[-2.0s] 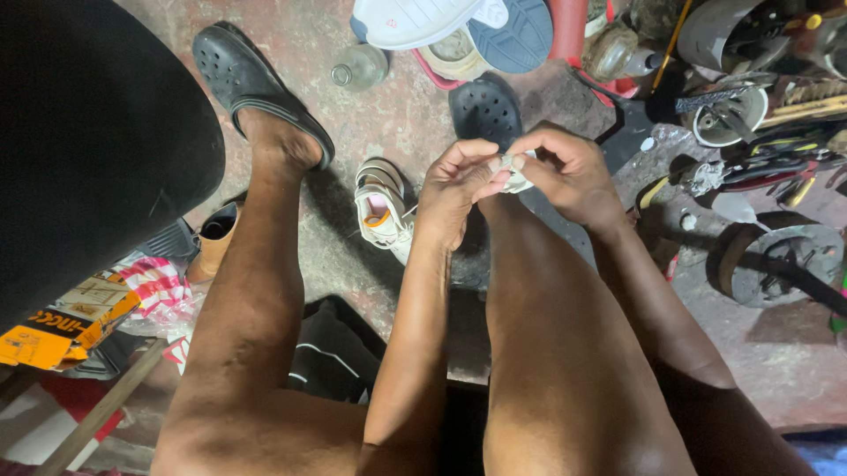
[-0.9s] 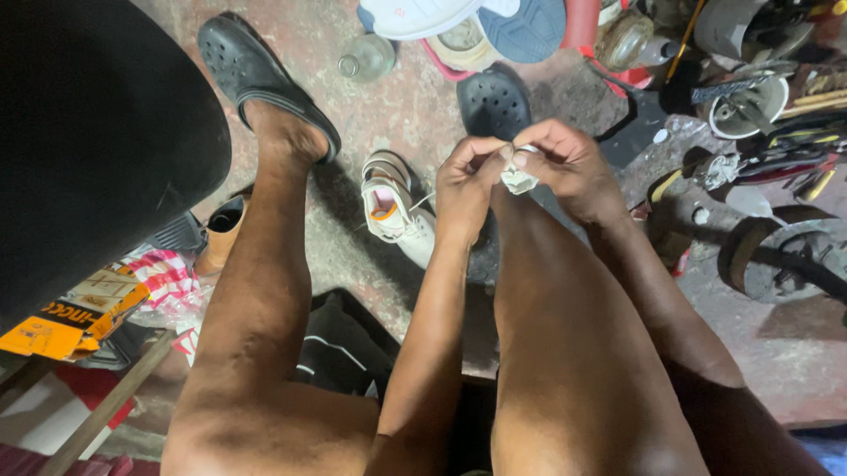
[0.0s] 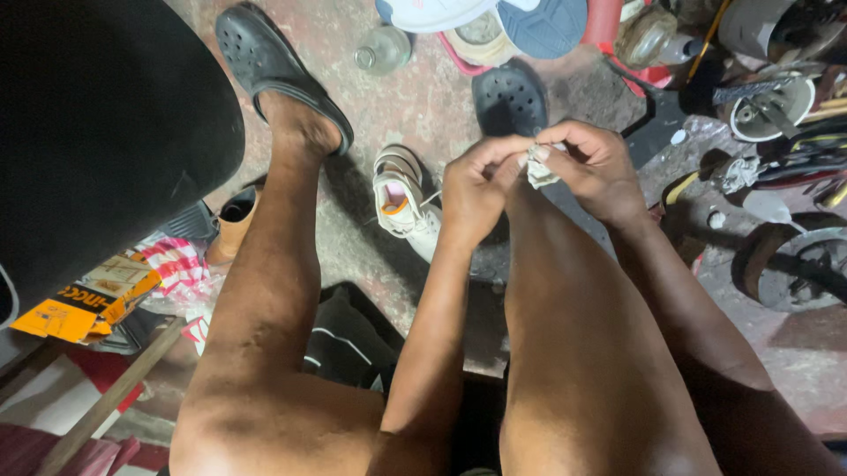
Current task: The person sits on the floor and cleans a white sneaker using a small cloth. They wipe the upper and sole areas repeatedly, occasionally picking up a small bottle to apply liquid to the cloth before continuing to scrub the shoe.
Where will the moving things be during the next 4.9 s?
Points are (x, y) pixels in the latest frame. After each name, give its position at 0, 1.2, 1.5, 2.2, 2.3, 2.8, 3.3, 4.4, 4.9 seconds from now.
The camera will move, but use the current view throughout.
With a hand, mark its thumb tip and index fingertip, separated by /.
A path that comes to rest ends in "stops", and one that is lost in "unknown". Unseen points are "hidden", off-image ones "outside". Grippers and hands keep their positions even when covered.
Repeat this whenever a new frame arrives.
small white cloth: (540, 165) (534, 160) (554, 145) (542, 147) (545, 153) (542, 150) (547, 154) (555, 107) (554, 124)
small clear glass bottle: (384, 50) (384, 50) (384, 50) (384, 50) (384, 50) (384, 50) (380, 53) (490, 110) (494, 117)
left hand: (522, 159)/(526, 144) (523, 150)/(531, 143) (519, 143)/(530, 136) (532, 143)/(525, 140) (533, 144)/(528, 142) (529, 151)/(525, 141) (407, 79)/(345, 45) (485, 144)/(474, 75) (484, 154)/(481, 88)
right hand: (541, 155)/(536, 149) (544, 150)/(546, 137) (548, 140)/(548, 132) (549, 134)/(539, 138) (550, 134)/(544, 131) (545, 136)/(540, 129) (550, 140)/(546, 129) (545, 106)/(540, 95) (549, 106)/(550, 101)

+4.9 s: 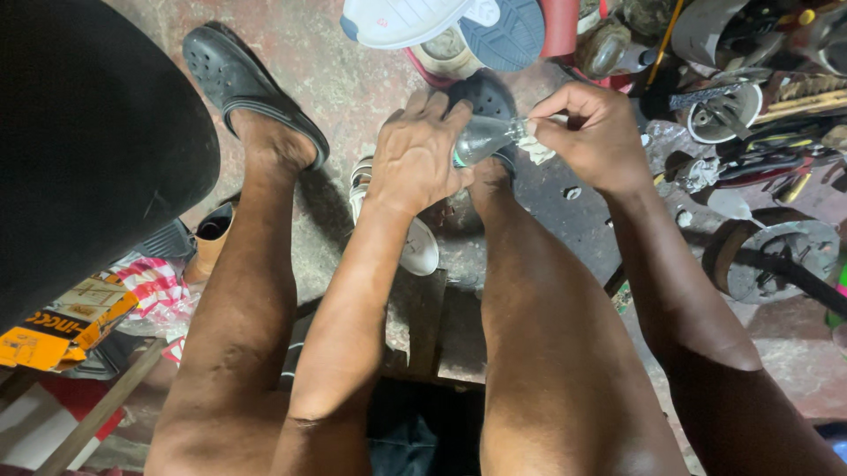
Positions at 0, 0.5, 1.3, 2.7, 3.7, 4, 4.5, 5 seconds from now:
small white cloth: (539, 141) (537, 146) (537, 147) (592, 150) hidden hidden hidden outside
small clear glass bottle: (479, 138) (481, 142) (481, 144) (375, 90) (352, 64) stops
white sneaker with dark swoosh and orange trim: (402, 230) (402, 230) (402, 230) (402, 230) (399, 240) (417, 250) (375, 412) hidden
left hand: (470, 172)/(465, 107) (467, 178)/(457, 129) (465, 181)/(458, 127) (396, 103)/(350, 63) (437, 217)/(372, 218) (431, 187)/(390, 191) (390, 232)/(418, 196) outside
right hand: (533, 124)/(534, 119) (533, 131)/(530, 122) (534, 131)/(529, 121) (598, 137)/(599, 133) (664, 250)/(656, 247) (720, 284)/(704, 279) (822, 333)/(818, 334) outside

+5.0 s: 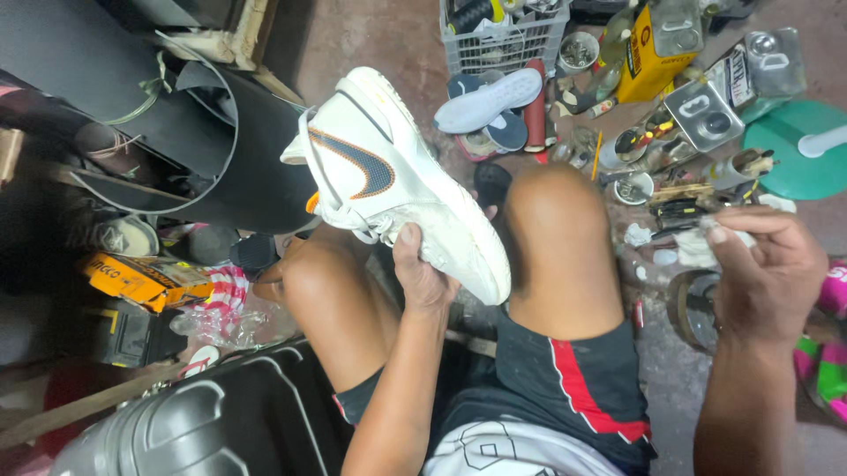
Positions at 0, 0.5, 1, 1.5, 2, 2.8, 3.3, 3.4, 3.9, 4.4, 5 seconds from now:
small white cloth: (701, 246) (564, 352) (518, 341) (514, 355) (482, 337) (475, 328) (496, 320) (500, 336) (474, 338) (469, 330) (504, 336)
white sneaker with dark swoosh and orange trim: (397, 185) (404, 283) (416, 295) (387, 303) (365, 311) (354, 316) (366, 318) (364, 317) (356, 321) (354, 323) (362, 322)
left hand: (409, 228)/(438, 188) (406, 299)/(422, 253) (485, 401)/(457, 407) (466, 343)/(433, 272) (462, 343)/(422, 279) (459, 338)/(419, 281) (455, 346)/(413, 285) (456, 343)/(414, 285) (454, 341)/(412, 284) (457, 339)/(415, 287) (446, 348)/(427, 296)
right hand: (717, 239)/(735, 225) (584, 336)/(591, 330) (517, 337)/(528, 338) (519, 343)/(512, 341) (493, 344)/(477, 328) (472, 330)/(464, 316) (485, 325)/(470, 308) (492, 341)/(476, 324) (471, 338)/(462, 321) (470, 332)/(463, 320) (491, 344)/(481, 328)

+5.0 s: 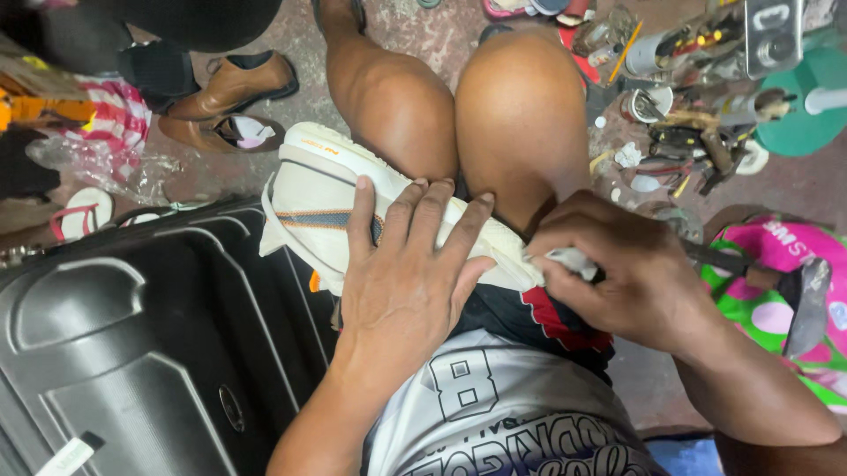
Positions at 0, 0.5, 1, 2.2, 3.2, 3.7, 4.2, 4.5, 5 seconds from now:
small white cloth: (566, 260) (524, 257) (510, 248) (504, 252) (514, 271) (522, 250) (582, 275) (548, 269) (527, 250)
white sneaker with dark swoosh and orange trim: (386, 214) (374, 216) (372, 217) (366, 217) (373, 228) (382, 217) (420, 228) (422, 232) (406, 234)
left hand: (492, 265)/(483, 195) (490, 250)/(475, 191) (490, 251)/(476, 193) (486, 254)/(474, 195) (488, 264)/(477, 204) (499, 285)/(488, 205) (534, 272)/(496, 188) (540, 266)/(510, 185) (526, 263)/(504, 185)
right hand: (544, 267)/(540, 247) (510, 257)/(511, 238) (506, 255)/(505, 232) (499, 254)/(503, 238) (503, 267)/(505, 250) (509, 252)/(507, 234) (558, 273)/(567, 258) (545, 272)/(546, 248) (532, 260)/(535, 241)

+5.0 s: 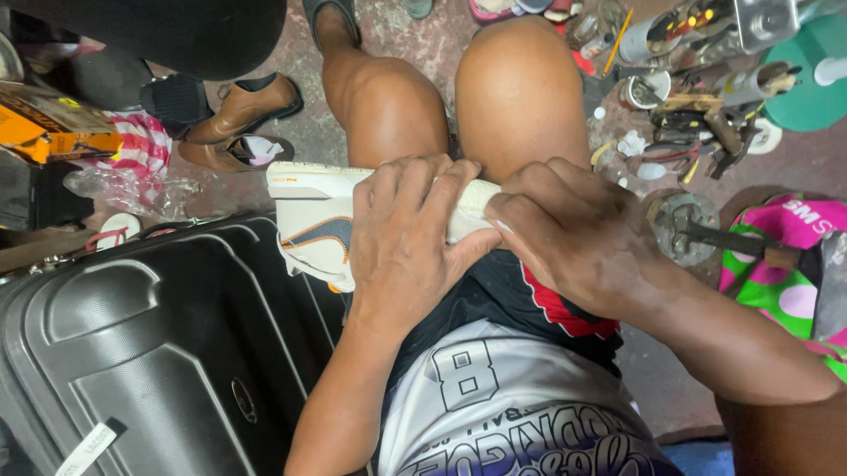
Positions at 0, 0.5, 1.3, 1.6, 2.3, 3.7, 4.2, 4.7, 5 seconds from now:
small white cloth: (503, 226) (530, 235) (505, 233) (528, 236) (528, 236) (592, 180) (559, 202) stops
white sneaker with dark swoosh and orange trim: (386, 218) (387, 222) (387, 222) (387, 223) (387, 221) (389, 223) (421, 215) stops
left hand: (503, 239)/(473, 164) (504, 239)/(468, 165) (506, 237)/(465, 167) (506, 242)/(463, 168) (500, 243)/(455, 162) (500, 241)/(472, 175) (514, 213)/(492, 151) (516, 210)/(495, 147) (519, 211)/(499, 148)
right hand: (510, 236)/(508, 215) (520, 239)/(522, 217) (509, 235)/(502, 216) (521, 237)/(520, 214) (518, 240)/(518, 222) (550, 174)/(557, 160) (536, 199)/(540, 184) stops

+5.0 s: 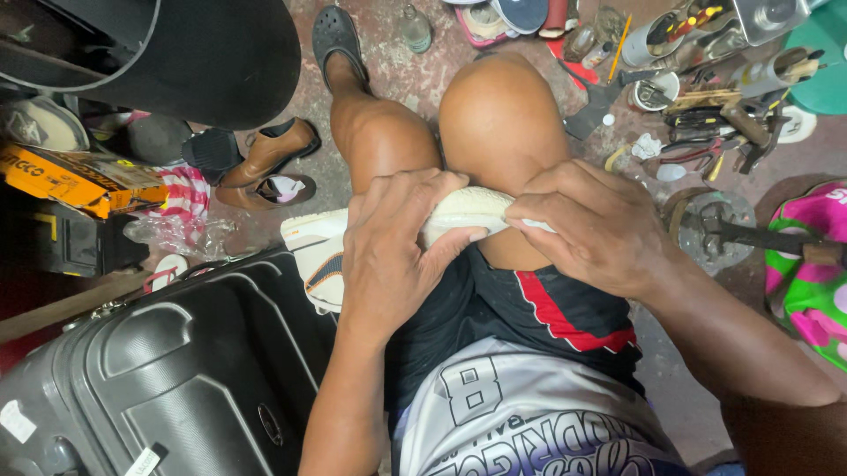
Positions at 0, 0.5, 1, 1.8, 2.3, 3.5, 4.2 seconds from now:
small white cloth: (532, 225) (612, 199) (629, 203) (625, 214) (647, 211) (484, 241) (498, 211)
white sneaker with dark swoosh and orange trim: (394, 238) (435, 232) (502, 256) (517, 272) (531, 232) (454, 268) (460, 267)
left hand: (485, 232)/(459, 176) (481, 232)/(463, 168) (520, 231)/(509, 174) (550, 248)/(535, 195) (557, 237)/(516, 184) (405, 196)/(429, 175) (411, 188)/(430, 170)
right hand: (512, 222)/(509, 207) (589, 185)/(592, 179) (594, 215)/(599, 200) (581, 220)/(579, 203) (625, 188)/(629, 184) (457, 245)/(460, 224) (461, 203)/(468, 194)

